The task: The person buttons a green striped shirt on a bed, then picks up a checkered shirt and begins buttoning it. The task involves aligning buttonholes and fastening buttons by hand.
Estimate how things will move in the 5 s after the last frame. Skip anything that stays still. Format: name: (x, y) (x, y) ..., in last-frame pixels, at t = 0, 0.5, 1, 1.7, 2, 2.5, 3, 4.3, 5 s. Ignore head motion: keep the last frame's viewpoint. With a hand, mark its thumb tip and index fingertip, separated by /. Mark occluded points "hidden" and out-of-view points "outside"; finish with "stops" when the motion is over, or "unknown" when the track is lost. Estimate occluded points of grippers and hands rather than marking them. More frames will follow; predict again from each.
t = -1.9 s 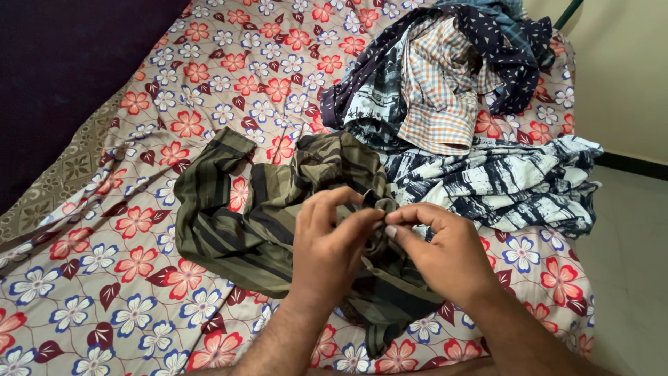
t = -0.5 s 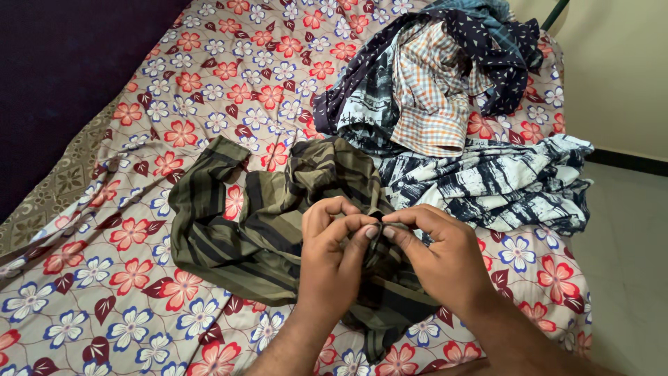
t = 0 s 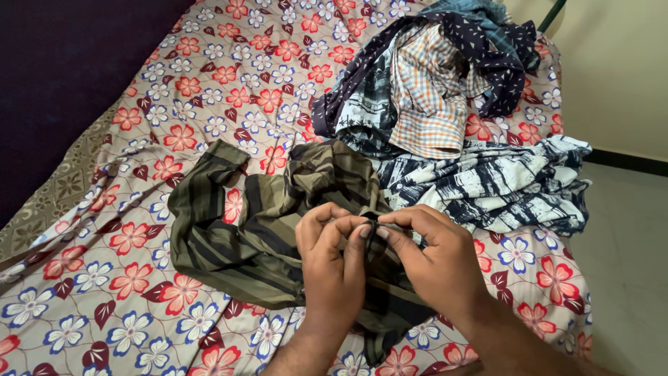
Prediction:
left hand: (364, 231)/(363, 224) (375, 233)/(365, 217) (367, 227)/(354, 199) (367, 229)/(357, 211) (371, 234)/(363, 209) (368, 236)/(357, 203) (372, 245)/(364, 226) (369, 231)/(368, 215) (367, 234)/(364, 211)
right hand: (386, 233)/(386, 221) (394, 233)/(390, 219) (392, 231)/(389, 217) (397, 227)/(395, 215) (396, 231)/(394, 217) (395, 233)/(390, 222) (399, 245)/(391, 232) (393, 238)/(390, 225) (388, 233)/(384, 221)

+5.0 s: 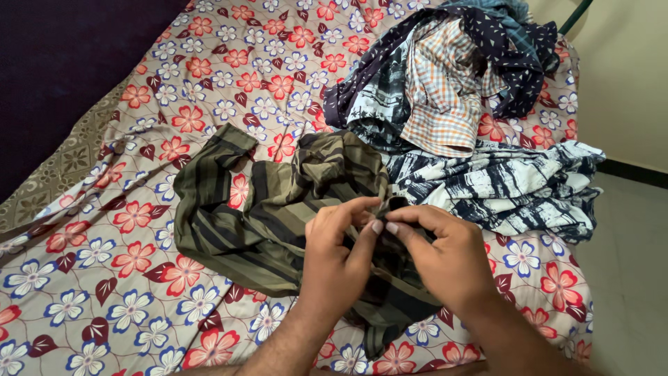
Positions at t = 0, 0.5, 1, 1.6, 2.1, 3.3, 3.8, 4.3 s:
left hand: (375, 227)/(374, 203) (365, 231)/(362, 205) (367, 236)/(369, 220) (373, 238)/(372, 220) (376, 232)/(371, 217) (386, 239)/(390, 218) (383, 233)/(378, 225) (389, 224)/(389, 215)
right hand: (396, 228)/(393, 215) (395, 237)/(388, 228) (392, 245)/(388, 238) (399, 242)/(392, 235) (396, 238)/(394, 231) (408, 227)/(412, 217) (412, 225)/(413, 216) (421, 214)/(425, 205)

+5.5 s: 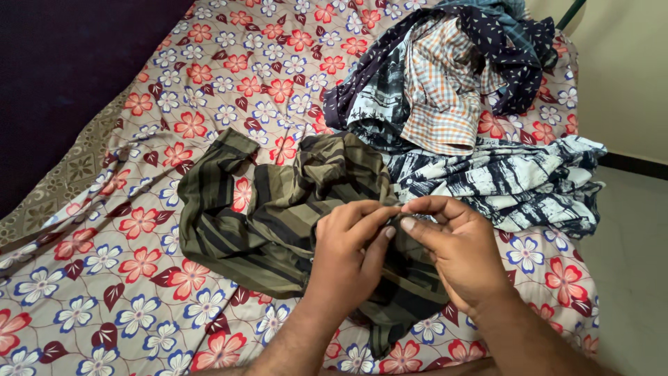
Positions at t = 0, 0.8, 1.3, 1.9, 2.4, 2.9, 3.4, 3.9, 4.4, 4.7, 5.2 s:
green striped shirt: (303, 225) (304, 226) (305, 228) (323, 233) (322, 229) (373, 227) (359, 229) (359, 235) stops
left hand: (389, 232)/(394, 210) (389, 238)/(393, 223) (384, 228)/(389, 221) (238, 196)/(226, 195) (242, 195)/(231, 206) (396, 305)/(391, 299) (288, 233)/(276, 235) (393, 251)/(382, 201) (364, 240)/(373, 207) (368, 236)/(354, 226) (381, 250)/(363, 215)
right hand: (411, 223)/(413, 208) (410, 232)/(405, 219) (405, 232)/(401, 220) (572, 162)/(590, 152) (469, 184)/(478, 160) (460, 174)/(438, 186) (491, 172)/(484, 177) (404, 242)/(398, 199) (405, 228)/(422, 222) (415, 221)/(424, 212) (379, 256)/(381, 210)

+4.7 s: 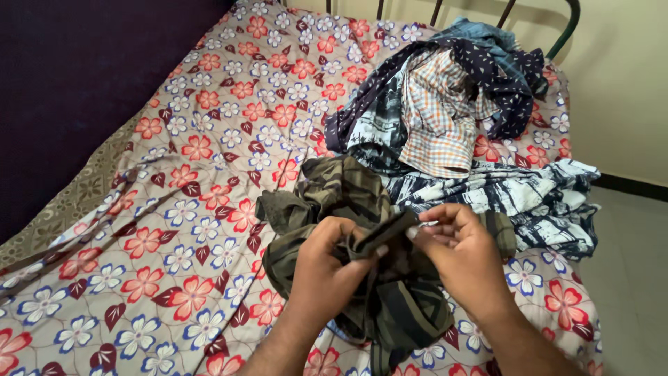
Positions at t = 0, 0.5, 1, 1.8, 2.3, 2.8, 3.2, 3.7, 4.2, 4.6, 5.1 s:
left hand: (372, 250)/(358, 241) (385, 264)/(367, 230) (393, 260)/(378, 229) (382, 244)/(378, 237) (388, 246)/(383, 240) (386, 245)/(382, 227) (388, 249)/(386, 235) (386, 247)/(386, 238) (384, 253)/(380, 246) (384, 256)/(380, 249) (385, 256)/(385, 242)
right hand: (418, 236)/(426, 226) (383, 270)/(383, 225) (399, 254)/(412, 249) (401, 248)/(413, 210) (404, 244)/(401, 222) (408, 244)/(402, 229) (409, 243)/(408, 222) (402, 254)/(392, 217) (408, 250)/(403, 217) (402, 258)/(396, 215) (408, 250)/(404, 219)

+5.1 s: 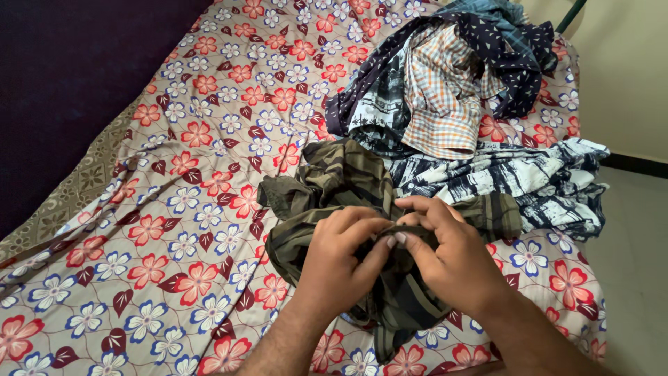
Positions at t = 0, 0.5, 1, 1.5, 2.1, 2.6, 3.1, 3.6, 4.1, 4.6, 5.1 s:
left hand: (385, 242)/(385, 228) (362, 209)/(364, 208) (377, 229)/(368, 225) (378, 230)/(367, 222) (378, 227)/(380, 218) (376, 226)/(367, 216) (378, 234)/(371, 224) (377, 235)/(368, 225) (381, 234)/(375, 218) (376, 242)/(370, 224) (381, 243)/(383, 231)
right hand: (408, 235)/(404, 204) (393, 234)/(408, 215) (398, 227)/(395, 214) (396, 230)/(399, 219) (399, 227)/(403, 216) (397, 231)/(403, 222) (398, 236)/(398, 224) (395, 237)/(396, 229) (399, 229)/(400, 221) (393, 247)/(390, 202) (403, 248)/(394, 228)

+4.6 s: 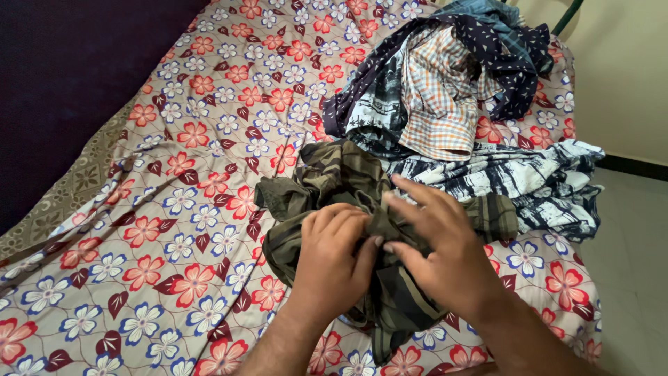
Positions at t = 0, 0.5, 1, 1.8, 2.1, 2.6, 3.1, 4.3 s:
left hand: (374, 241)/(369, 222) (379, 242)/(381, 230) (377, 235)/(392, 218) (373, 239)/(384, 215) (379, 238)/(384, 208) (382, 239)/(385, 225) (379, 227)/(377, 220) (372, 290)/(361, 289)
right hand: (391, 246)/(388, 200) (401, 247)/(392, 227) (413, 233)/(410, 221) (405, 238)/(401, 222) (408, 238)/(399, 227) (412, 231)/(412, 210) (399, 236)/(406, 205) (480, 180)/(505, 127)

